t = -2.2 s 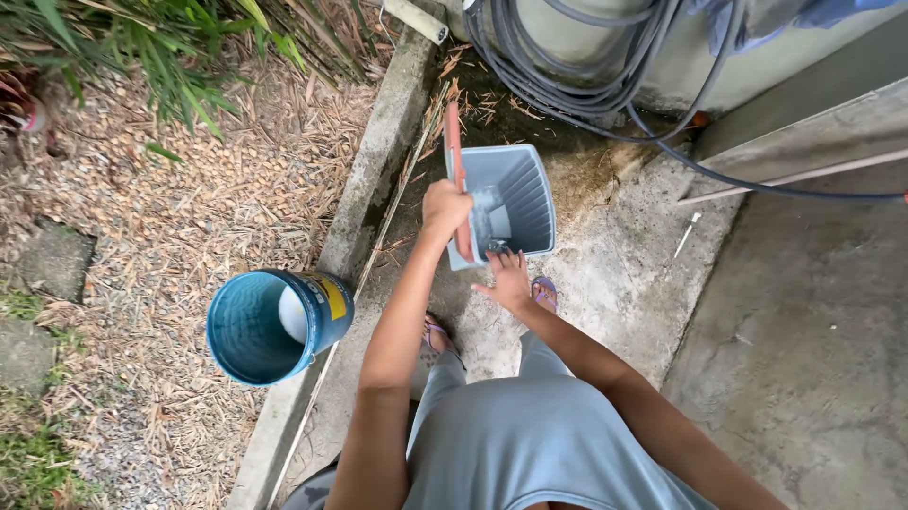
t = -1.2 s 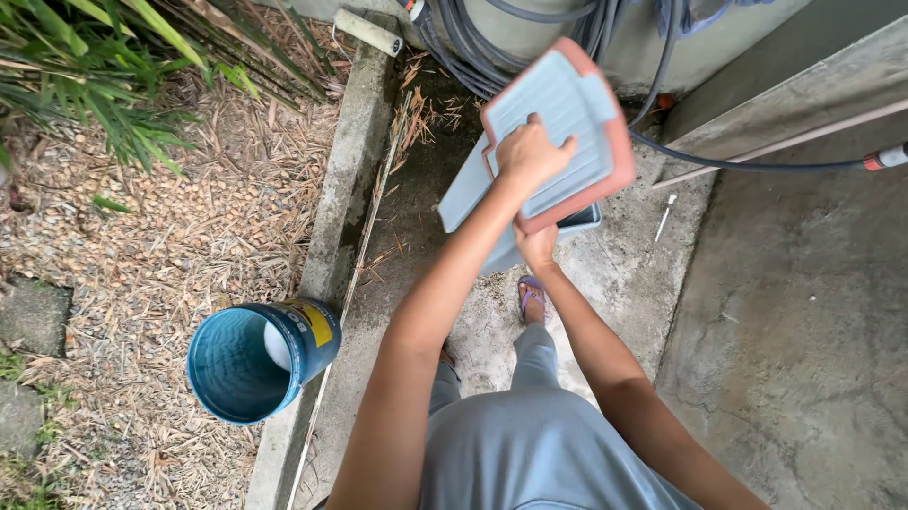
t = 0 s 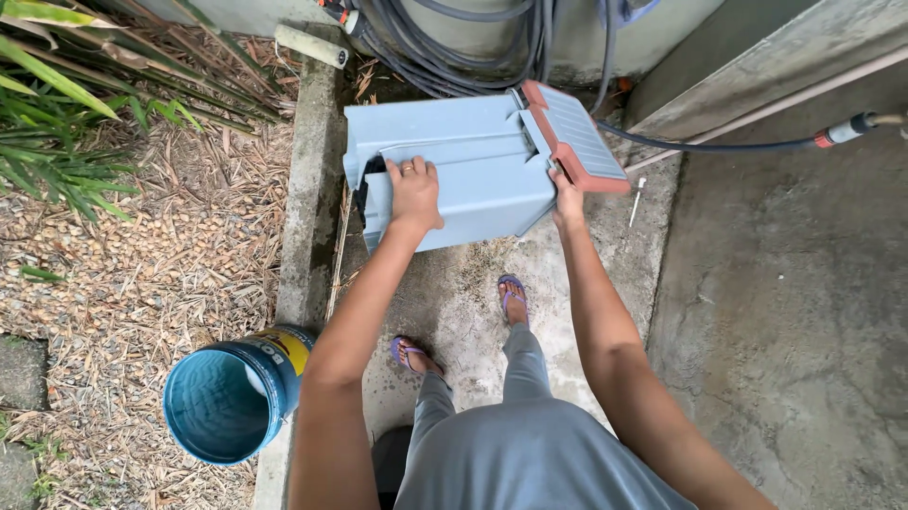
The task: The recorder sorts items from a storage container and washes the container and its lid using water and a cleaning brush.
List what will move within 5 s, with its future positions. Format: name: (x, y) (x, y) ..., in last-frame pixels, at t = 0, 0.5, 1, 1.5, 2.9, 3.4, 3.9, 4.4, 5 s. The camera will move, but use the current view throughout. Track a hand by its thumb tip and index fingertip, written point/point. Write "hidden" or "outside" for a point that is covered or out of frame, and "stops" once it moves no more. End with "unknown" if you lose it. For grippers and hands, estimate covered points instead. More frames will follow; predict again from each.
gray pedal bin with pink-rimmed lid: (468, 166) (450, 157) (418, 219) (329, 343) outside outside outside outside outside
left hand: (436, 225)/(422, 165) (433, 209)/(413, 151) (418, 310)/(368, 279) (344, 353)/(271, 376) outside outside outside outside outside
right hand: (552, 170)/(563, 154) (545, 149)/(550, 135) (440, 201)/(436, 179) (351, 361)/(340, 349) outside outside (341, 440)/(322, 440) (357, 433)/(319, 434) (350, 426)/(316, 429)

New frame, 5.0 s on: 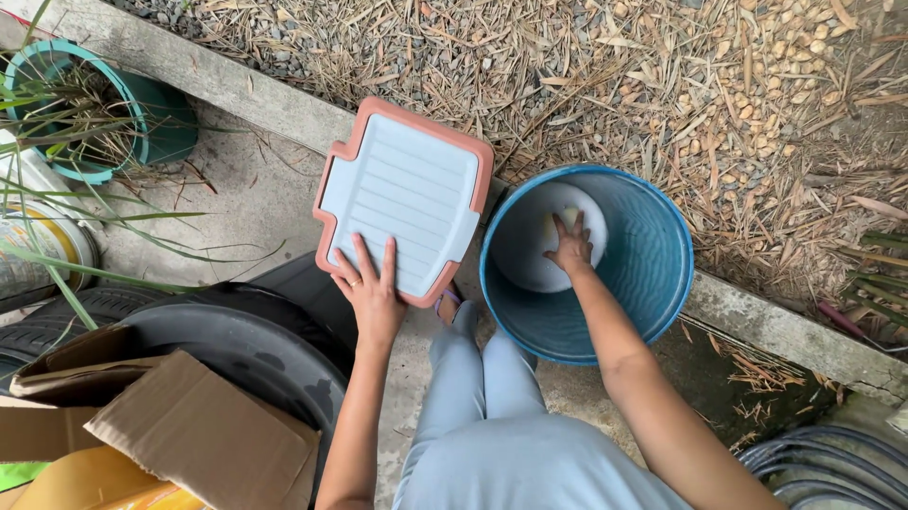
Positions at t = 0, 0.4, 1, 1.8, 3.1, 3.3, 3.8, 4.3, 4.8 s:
gray pedal bin with pink-rimmed lid: (404, 201) (404, 209) (413, 198) (415, 184) (432, 196) (435, 212) (434, 209) (442, 206) (433, 211)
yellow and green sponge: (565, 222) (565, 222) (568, 220) (568, 222) (400, 240) (437, 193) (441, 180) (451, 236) (453, 232)
left hand: (393, 288)/(391, 240) (436, 317)/(418, 241) (483, 236)/(471, 184) (491, 253)/(467, 208) (384, 259)/(368, 235) (397, 259)/(377, 235) (404, 251)/(374, 228) (408, 248)/(378, 239) (428, 254)/(381, 232)
right hand: (543, 257)/(555, 212) (545, 255)/(552, 211) (545, 255)/(554, 214) (546, 254)/(557, 208) (407, 267)/(389, 245) (424, 208)/(415, 184) (430, 186)/(424, 173) (452, 247)/(432, 241) (465, 243)/(439, 231)

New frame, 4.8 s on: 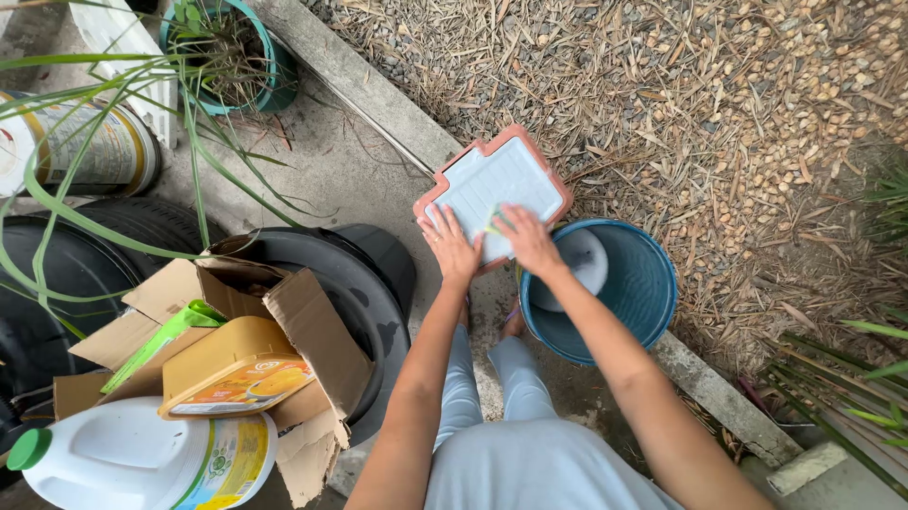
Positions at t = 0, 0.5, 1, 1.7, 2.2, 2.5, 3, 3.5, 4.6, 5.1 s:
gray pedal bin with pink-rimmed lid: (494, 195) (474, 195) (476, 194) (492, 192) (515, 187) (538, 200) (523, 194) (505, 218) (526, 179) (539, 169)
yellow and green sponge: (497, 221) (532, 200) (540, 207) (556, 204) (483, 224) (534, 158) (522, 252) (497, 196) (468, 135) (504, 90)
left hand: (479, 236)/(440, 206) (488, 254)/(495, 210) (499, 251)/(483, 206) (473, 236)/(454, 241) (472, 235)/(481, 240) (498, 244)/(480, 234) (493, 249)/(482, 220) (479, 221)/(460, 187) (445, 157)/(437, 141) (442, 177)/(437, 151)
right hand: (517, 232)/(495, 216) (524, 207)/(539, 190) (535, 205)/(550, 192) (554, 200)/(567, 187) (484, 232)/(486, 211) (542, 166)/(540, 146) (518, 267)/(513, 233) (507, 191)/(496, 183) (469, 143)/(473, 128) (503, 76)/(508, 67)

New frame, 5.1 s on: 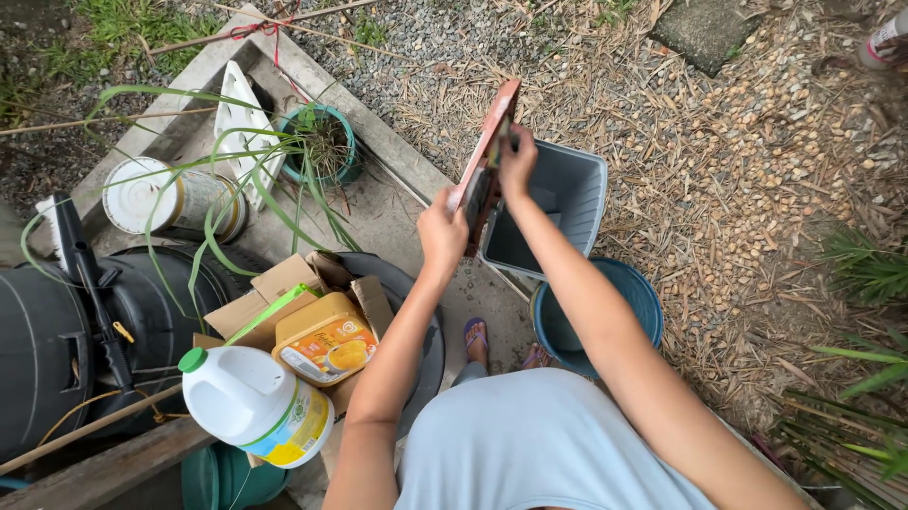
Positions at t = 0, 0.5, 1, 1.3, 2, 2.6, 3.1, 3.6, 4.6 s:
gray pedal bin with pink-rimmed lid: (539, 201) (534, 194) (541, 216) (517, 248) (536, 238) (543, 218) (560, 235) (560, 252) (554, 264)
yellow and green sponge: (505, 146) (490, 185) (477, 221) (558, 286) (580, 302) (583, 303) (587, 304) (565, 286) (517, 247)
left hand: (457, 209)/(454, 188) (462, 198)/(456, 179) (463, 219)/(462, 203) (456, 248)/(458, 232) (511, 283)/(522, 263) (514, 273)/(523, 250) (526, 261)/(531, 241) (514, 247)/(514, 238) (516, 261)/(517, 250)
right hand: (504, 135)/(508, 128) (495, 126)/(498, 116) (480, 226)/(478, 222) (573, 273)/(562, 267) (574, 305)/(582, 292) (563, 293)/(568, 293) (590, 287)/(575, 289) (515, 242)/(518, 240) (515, 232)/(515, 231)

